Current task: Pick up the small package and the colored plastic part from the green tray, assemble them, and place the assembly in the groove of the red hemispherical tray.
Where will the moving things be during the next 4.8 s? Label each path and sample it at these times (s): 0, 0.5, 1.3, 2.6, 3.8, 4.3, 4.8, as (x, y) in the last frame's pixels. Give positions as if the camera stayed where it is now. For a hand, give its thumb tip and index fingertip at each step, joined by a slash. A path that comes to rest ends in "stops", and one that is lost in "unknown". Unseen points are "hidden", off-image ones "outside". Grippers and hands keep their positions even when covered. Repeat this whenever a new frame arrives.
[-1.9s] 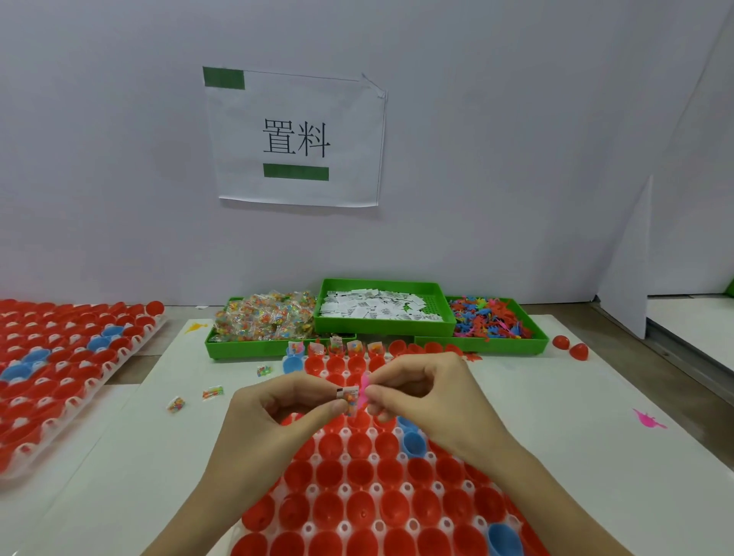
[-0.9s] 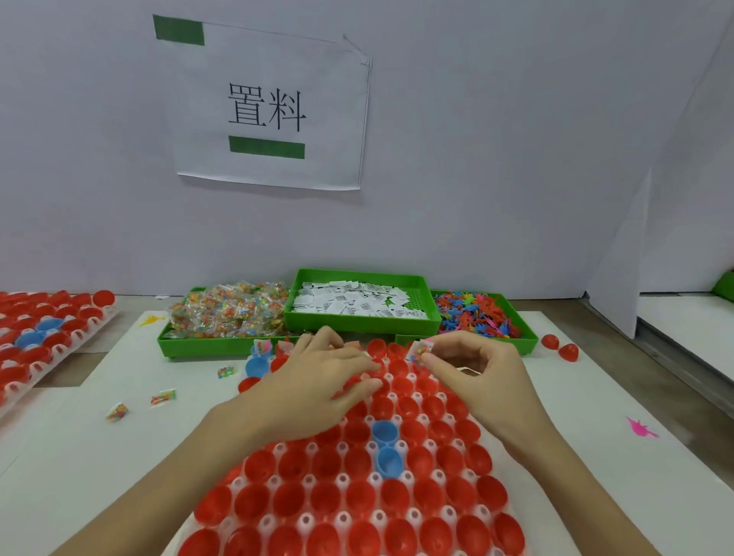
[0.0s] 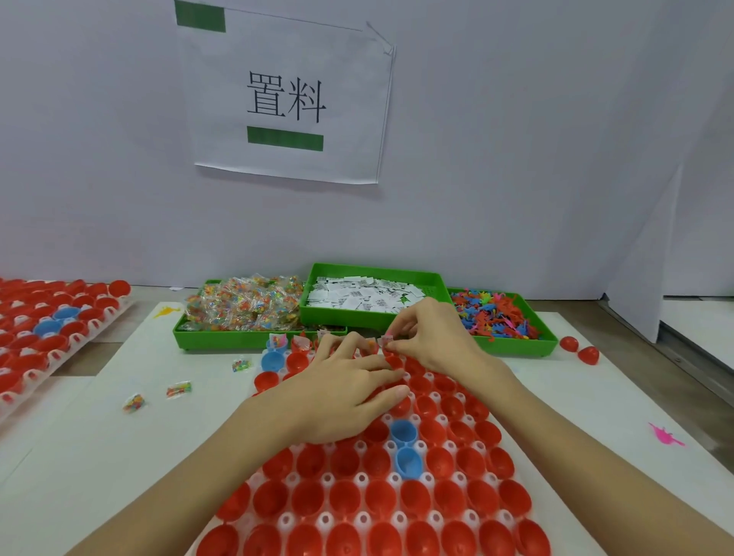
small clear candy packet: hidden hidden hidden (256, 321) (306, 376) (311, 391) (307, 384)
left hand: (403, 385)/(407, 369) (403, 386)/(407, 370) (404, 390)/(406, 368) (260, 322)/(271, 310) (297, 379)/(296, 373) (303, 392)/(303, 383) (300, 385)/(300, 377)
right hand: (384, 340)/(387, 335) (387, 337)/(390, 338) (386, 335)/(382, 332) (458, 343)/(443, 342) (424, 291)/(415, 286) (407, 312)/(413, 313) (414, 295)/(411, 291)

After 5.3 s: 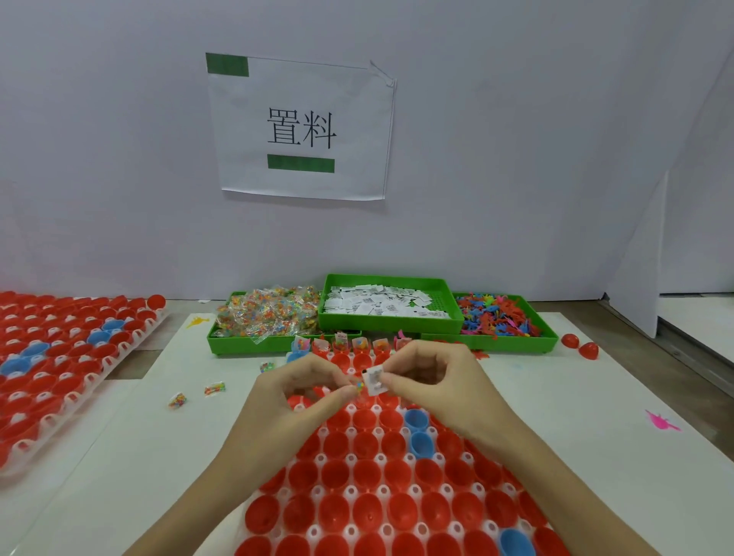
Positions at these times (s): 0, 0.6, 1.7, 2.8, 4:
small clear candy packet: (357, 386) (358, 397) (353, 395) (397, 404) (425, 338)
white paper slip: (375, 379) (357, 407) (352, 404) (394, 419) hidden
red plastic toy: hidden hidden (457, 325) (401, 400) hidden
left hand: (354, 392)/(348, 389) (354, 397)/(354, 389) (350, 395)/(351, 385) (391, 406)/(396, 395) (445, 389)/(434, 364)
right hand: (381, 377)/(381, 374) (453, 333)/(442, 326) (459, 332)/(454, 324) (395, 409)/(389, 399) (425, 340)/(427, 332)

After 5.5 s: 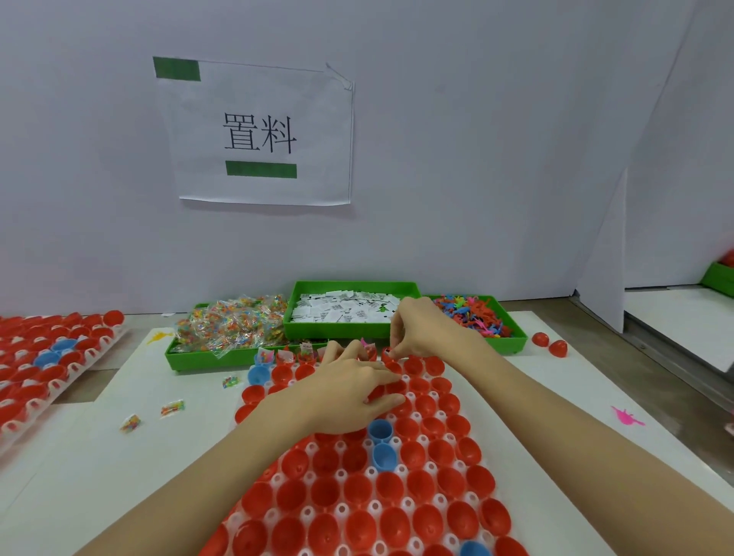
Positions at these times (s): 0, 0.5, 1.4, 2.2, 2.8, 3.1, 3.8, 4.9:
small clear candy packet: hidden hidden (254, 334) (264, 360) (259, 375) (262, 379) (277, 388) (322, 414)
white paper slip: hidden hidden hidden hidden hidden hidden (370, 307) (321, 423)
left hand: (402, 392)/(401, 375) (409, 393)/(398, 367) (248, 341)/(252, 334) (259, 366)/(260, 363) (250, 382)/(253, 370) (256, 383)/(259, 370) (270, 384)/(266, 367) (313, 419)/(318, 409)
right hand: (394, 353)/(397, 349) (426, 332)/(413, 342) (416, 342)/(401, 356) (425, 340)/(410, 353) (396, 306)/(382, 301) (381, 319)/(381, 318) (375, 312)/(376, 318) (348, 394)/(335, 401)

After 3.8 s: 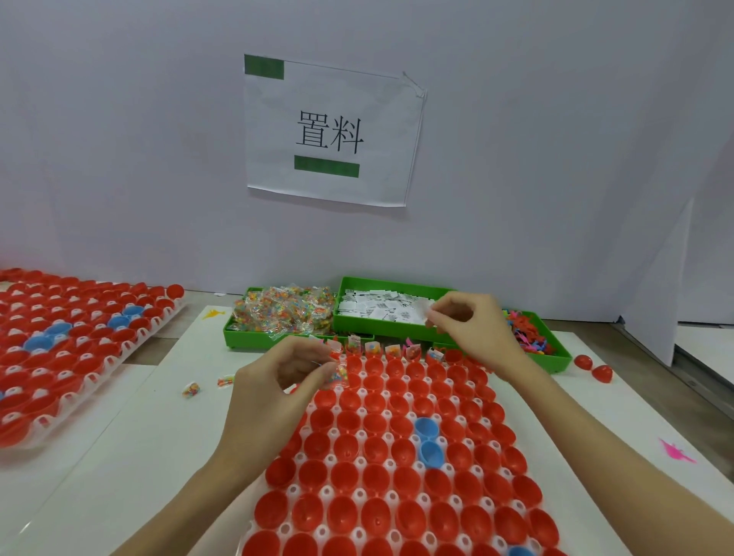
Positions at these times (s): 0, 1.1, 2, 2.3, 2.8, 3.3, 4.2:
small clear candy packet: (339, 373) (388, 402) (372, 398) (372, 400) (380, 405) (392, 416) (468, 341)
white paper slip: (423, 307) (386, 410) (370, 406) (370, 408) (378, 413) (388, 425) hidden
blue plastic toy: hidden hidden (490, 321) (495, 314) (411, 393) hidden hidden
left hand: (333, 368)/(331, 351) (377, 405)/(383, 396) (361, 397)/(368, 388) (363, 398)/(368, 390) (371, 405)/(381, 381) (381, 408)/(392, 398) (485, 399)/(466, 375)
right hand: (428, 313)/(428, 319) (410, 387)/(396, 392) (493, 324)/(494, 327) (500, 310)/(502, 313) (415, 392)/(417, 388) (401, 404)/(392, 407) (464, 341)/(469, 336)

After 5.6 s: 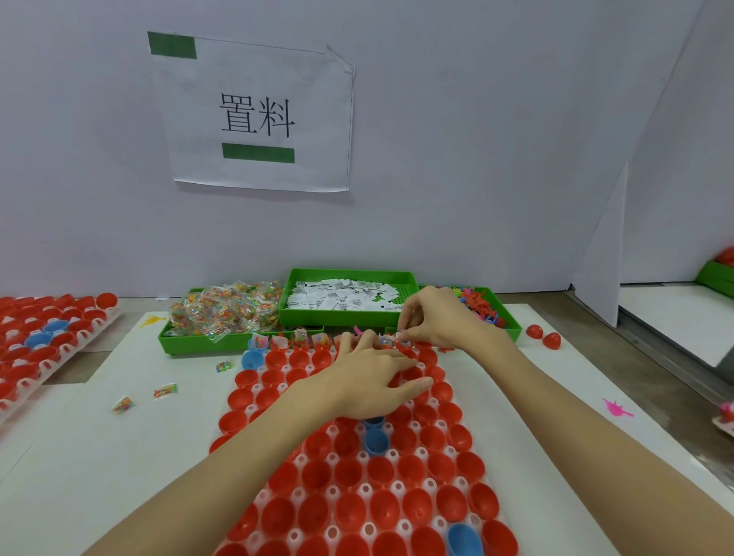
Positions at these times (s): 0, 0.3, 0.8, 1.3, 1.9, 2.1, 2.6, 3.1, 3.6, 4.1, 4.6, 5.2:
small clear candy packet: hidden hidden hidden hidden hidden hidden hidden (225, 320) (236, 294) (274, 379) (277, 385) (272, 389)
left hand: (427, 376)/(416, 359) (427, 376)/(415, 358) (428, 377)/(416, 357) (428, 378)/(417, 357) (408, 352)/(413, 345) (295, 318)/(307, 307) (241, 345)/(246, 339) (219, 335)/(229, 317) (233, 299)/(232, 297) (277, 393)/(275, 367) (266, 386)/(273, 379) (265, 387)/(271, 380)
right hand: (399, 337)/(402, 330) (400, 339)/(406, 330) (403, 340)/(410, 324) (403, 338)/(410, 322) (424, 323)/(417, 331) (427, 340)/(415, 346) (427, 340)/(416, 348) (426, 341)/(415, 350) (428, 342)/(416, 350) (429, 339)/(417, 347) (411, 298)/(404, 263) (388, 309)/(394, 306)

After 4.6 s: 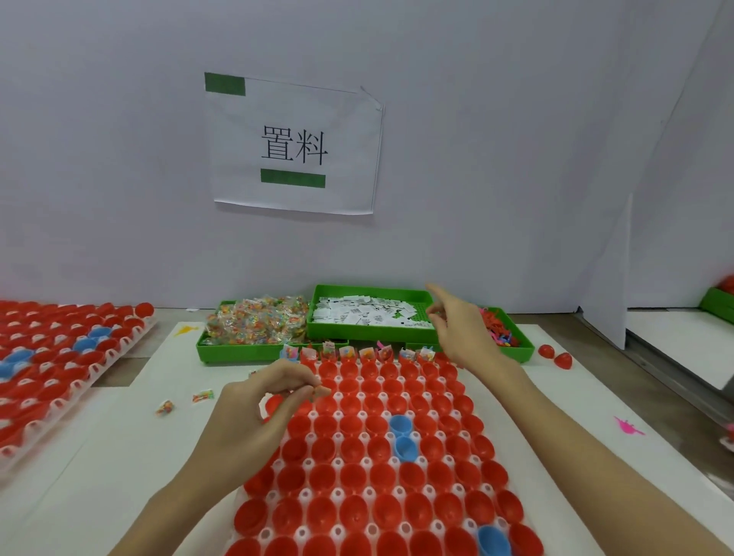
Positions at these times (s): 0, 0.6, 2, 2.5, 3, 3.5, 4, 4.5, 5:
small clear candy packet: (321, 391) (315, 395) (364, 410) (356, 417) (344, 413) (343, 417) (353, 416) (372, 432) (381, 433)
white paper slip: hidden hidden (368, 407) hidden hidden hidden (354, 422) hidden hidden
red plastic toy: hidden hidden hidden hidden hidden (470, 329) (434, 337) (370, 420) hidden
left hand: (310, 392)/(318, 386) (308, 394)/(315, 387) (363, 416)/(362, 407) (350, 420)/(356, 403) (338, 415)/(347, 403) (338, 417)/(347, 406) (352, 421)/(354, 401) (369, 434)/(368, 418) (372, 435)/(373, 420)
right hand: (434, 316)/(427, 283) (409, 326)/(414, 323) (374, 404)/(368, 409) (421, 361)/(407, 357) (473, 330)/(471, 322) (470, 331)/(474, 330) (437, 332)/(439, 331) (377, 415)/(371, 411) (380, 437)/(374, 425)

